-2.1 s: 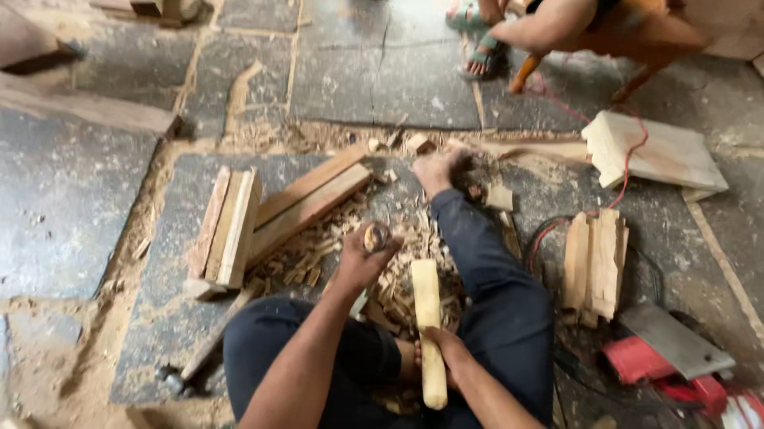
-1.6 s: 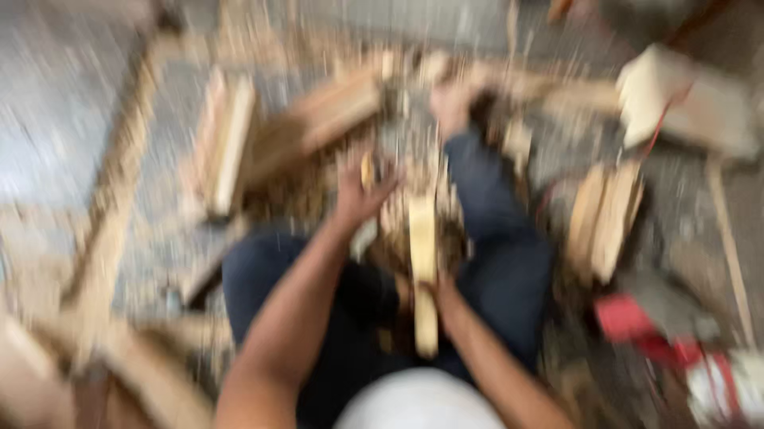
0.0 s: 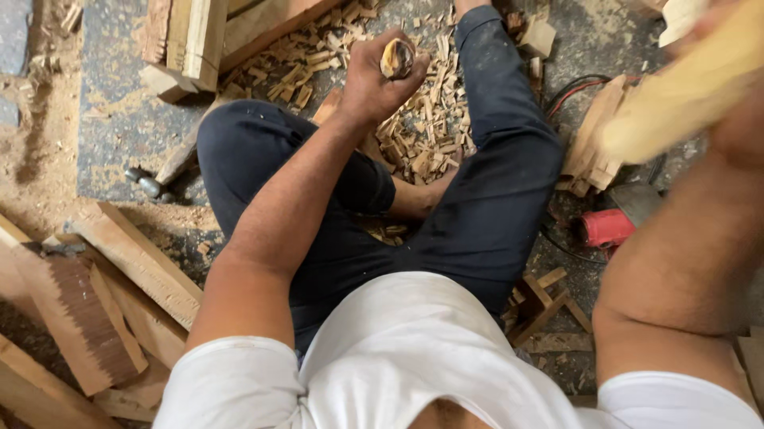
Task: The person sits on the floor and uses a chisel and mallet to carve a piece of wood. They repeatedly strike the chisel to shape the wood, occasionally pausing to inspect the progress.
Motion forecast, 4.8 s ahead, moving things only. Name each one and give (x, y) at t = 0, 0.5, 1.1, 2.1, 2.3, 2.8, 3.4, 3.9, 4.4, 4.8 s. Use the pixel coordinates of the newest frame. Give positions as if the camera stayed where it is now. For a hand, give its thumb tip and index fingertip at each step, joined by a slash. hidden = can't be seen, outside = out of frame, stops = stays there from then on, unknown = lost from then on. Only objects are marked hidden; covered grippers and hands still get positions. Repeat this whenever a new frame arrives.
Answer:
pale wooden mallet: (692, 89) (675, 66) (390, 72) (571, 98) (590, 97) (401, 78) (380, 61) (388, 73) (547, 116) (567, 128)
wooden-handled chisel: (396, 60) (395, 73) hidden (389, 65) (365, 61) hidden hidden hidden hidden hidden
left hand: (426, 62)/(411, 67) (418, 79)/(409, 82) (399, 82)/(387, 81) (416, 59)/(400, 59) (402, 60)/(387, 65) (428, 94)/(411, 60) (408, 89)/(396, 76) (406, 96)/(394, 68) (425, 69)/(409, 61) (408, 76)/(398, 77)
right hand: (607, 81)/outside (525, 123)/outside (424, 143)/(427, 50) (523, 157)/(581, 96) (540, 170)/(597, 106) (449, 157)/(446, 59) (411, 144)/(407, 58) (419, 162)/(423, 70) (510, 170)/(601, 78) (523, 188)/(600, 111)

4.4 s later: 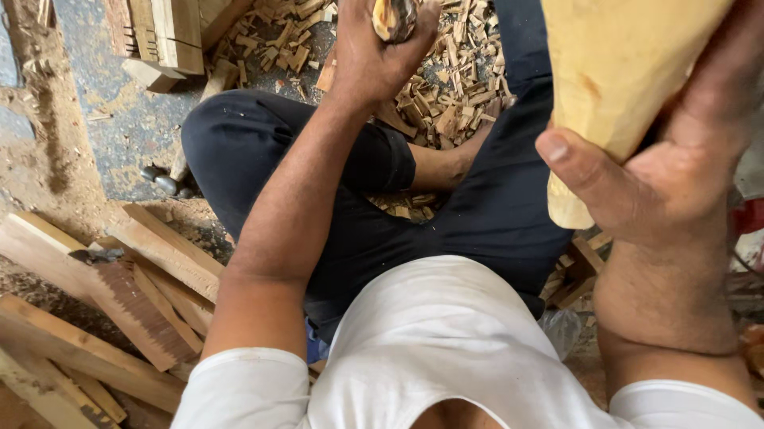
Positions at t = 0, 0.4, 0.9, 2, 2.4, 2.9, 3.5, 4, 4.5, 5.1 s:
pale wooden mallet: (615, 77) (652, 88) outside (362, 18) outside outside (467, 100) (453, 143) stops
wooden-handled chisel: hidden hidden hidden hidden hidden hidden (399, 43) (397, 58) (387, 59) (394, 62)
left hand: (434, 4)/outside (416, 12)/(404, 15) (410, 3)/(393, 6) (394, 30)/outside (396, 31)/outside (414, 47)/(407, 12) (415, 64)/(404, 34) (418, 78)/(408, 44) (414, 80)/(406, 25) (418, 83)/(413, 23)
right hand: (556, 143)/outside (574, 166)/(708, 49) (610, 177)/outside (418, 126)/outside (414, 140)/(427, 23) (442, 114)/outside (461, 149)/(500, 81) outside outside outside

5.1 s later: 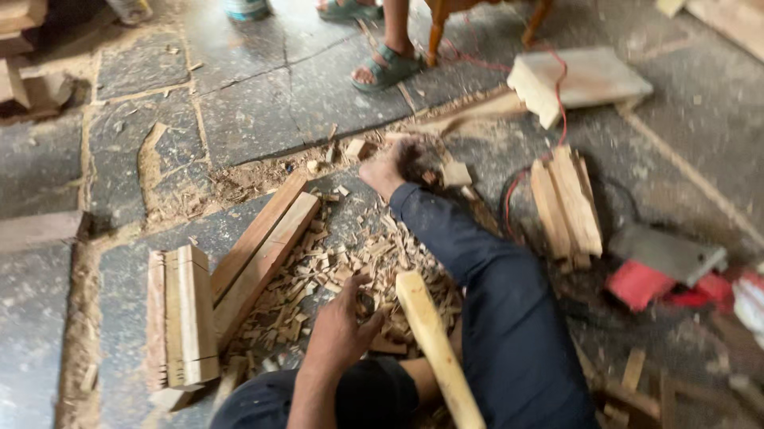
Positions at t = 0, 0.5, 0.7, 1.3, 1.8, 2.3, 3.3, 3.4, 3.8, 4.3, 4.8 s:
pale wooden mallet: (437, 348) (437, 348) (437, 348) (437, 348) (433, 347) (438, 348) (433, 337) (433, 335) (417, 252) (313, 282) (416, 307)
wooden-handled chisel: (362, 306) (360, 307) (364, 306) (366, 297) (347, 313) (333, 319) (358, 283) (359, 280) (342, 271) (339, 281) (336, 291)
left hand: (384, 313)/(365, 277) (379, 316)/(364, 286) (382, 315)/(366, 291) (388, 286)/(380, 290) (374, 296)/(362, 304) (362, 298)/(350, 305) (381, 270)/(363, 274) (382, 267)/(364, 270) (365, 260)/(355, 266) (365, 277)/(352, 255) (361, 278)/(353, 276)
right hand: (373, 160)/(394, 128) (371, 160)/(393, 131) (371, 162)/(392, 133) (465, 322)/(466, 278) (426, 372)/(429, 312) (432, 366)/(438, 301) (427, 346)/(434, 312) (426, 345)/(434, 310) (428, 290)/(427, 217) (388, 324)/(321, 243) (422, 332)/(420, 272)

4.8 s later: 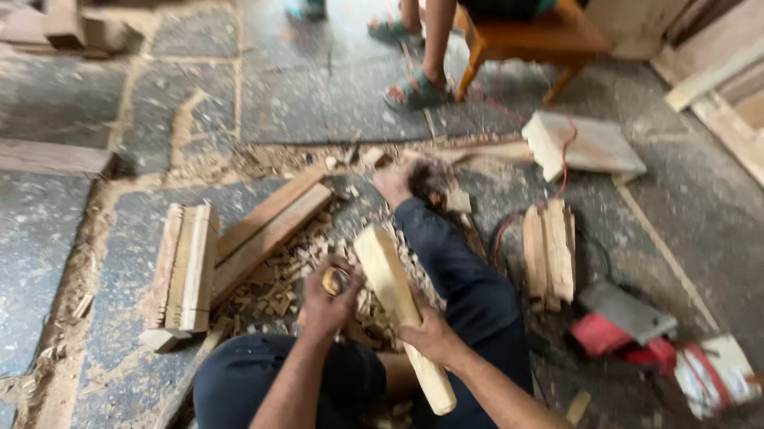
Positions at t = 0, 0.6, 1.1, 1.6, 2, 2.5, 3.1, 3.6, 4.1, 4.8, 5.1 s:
pale wooden mallet: (401, 312) (417, 365) (419, 358) (324, 271) (324, 271) (334, 283) (288, 270) (310, 273) (351, 292) (399, 338) (399, 338)
wooden-handled chisel: (334, 281) (331, 273) (346, 275) hidden hidden hidden hidden hidden hidden (358, 284) (366, 289)
left hand: (359, 274)/(352, 271) (353, 261)/(340, 262) (364, 263)/(354, 266) (354, 278)/(349, 268) (358, 287)/(348, 273) (363, 294)/(346, 273) (357, 309)/(349, 291) (358, 305)/(349, 286) (370, 310)/(361, 289) (378, 282)/(366, 282) (384, 289)/(372, 286)
right hand: (400, 337)/(409, 283) (417, 379)/(417, 338) (419, 359)/(426, 316) (377, 306)/(368, 277) (371, 325)/(340, 253) (370, 330)/(332, 267) (387, 351)/(359, 277) (372, 343)/(347, 272) (384, 343)/(362, 276) (391, 344)/(412, 313) (390, 345)/(412, 314)

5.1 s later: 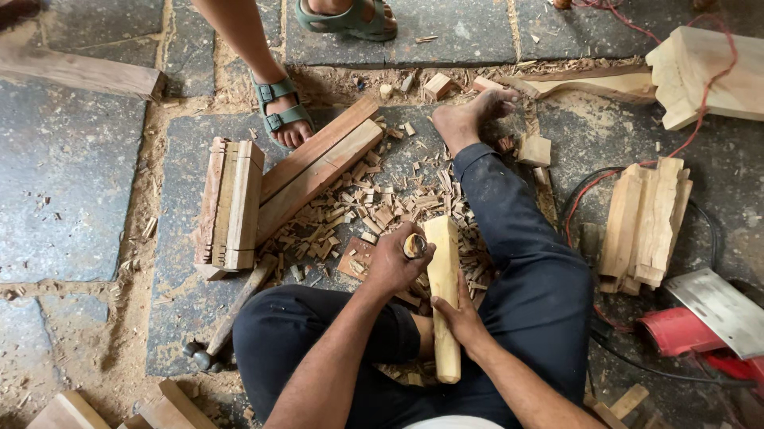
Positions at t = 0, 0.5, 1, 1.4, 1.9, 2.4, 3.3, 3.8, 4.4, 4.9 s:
pale wooden mallet: (444, 294) (445, 293) (444, 294) (451, 296) (461, 306) (468, 234) (446, 250) (430, 288) stops
wooden-handled chisel: (414, 245) (415, 244) (394, 247) (371, 240) (395, 249) (380, 233) (391, 233) (391, 263) (380, 279) (387, 268)
left hand: (434, 248)/(421, 242) (435, 247)/(421, 242) (426, 241)/(413, 242) (407, 233)/(393, 235) (418, 242)/(407, 245) (402, 227)/(393, 226) (418, 235)/(405, 229) (418, 262)/(406, 251) (403, 281)/(395, 270) (414, 268)/(404, 256)
right hand: (434, 299)/(461, 269) (433, 299)/(461, 268) (433, 301)/(462, 267) (440, 312)/(464, 274) (447, 314)/(470, 276) (459, 275)/(484, 190) (442, 282)/(466, 231) (420, 305)/(455, 269) stops

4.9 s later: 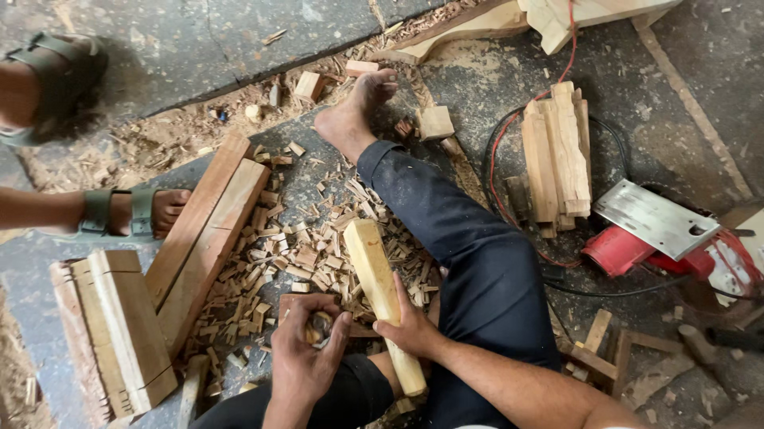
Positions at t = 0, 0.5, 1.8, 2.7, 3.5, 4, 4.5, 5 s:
pale wooden mallet: (383, 302) (387, 304) (387, 304) (387, 304) (387, 304) (387, 304) (383, 293) (395, 290)
wooden-handled chisel: (318, 328) (323, 302) hidden hidden hidden hidden (311, 293) (307, 312)
left hand: (347, 314)/(331, 305) (349, 297)/(337, 285) (346, 269)/(341, 265) (347, 258)/(338, 237) (328, 262)/(329, 239) (310, 244)/(332, 218) (341, 283)/(325, 284) (328, 296)/(316, 297)
right hand: (379, 326)/(399, 270) (335, 354)/(327, 273) (272, 319)/(253, 266) (280, 312)/(256, 259) (271, 326)/(250, 274) (271, 324)/(253, 271) (373, 262)/(373, 231) (377, 290)/(384, 255)

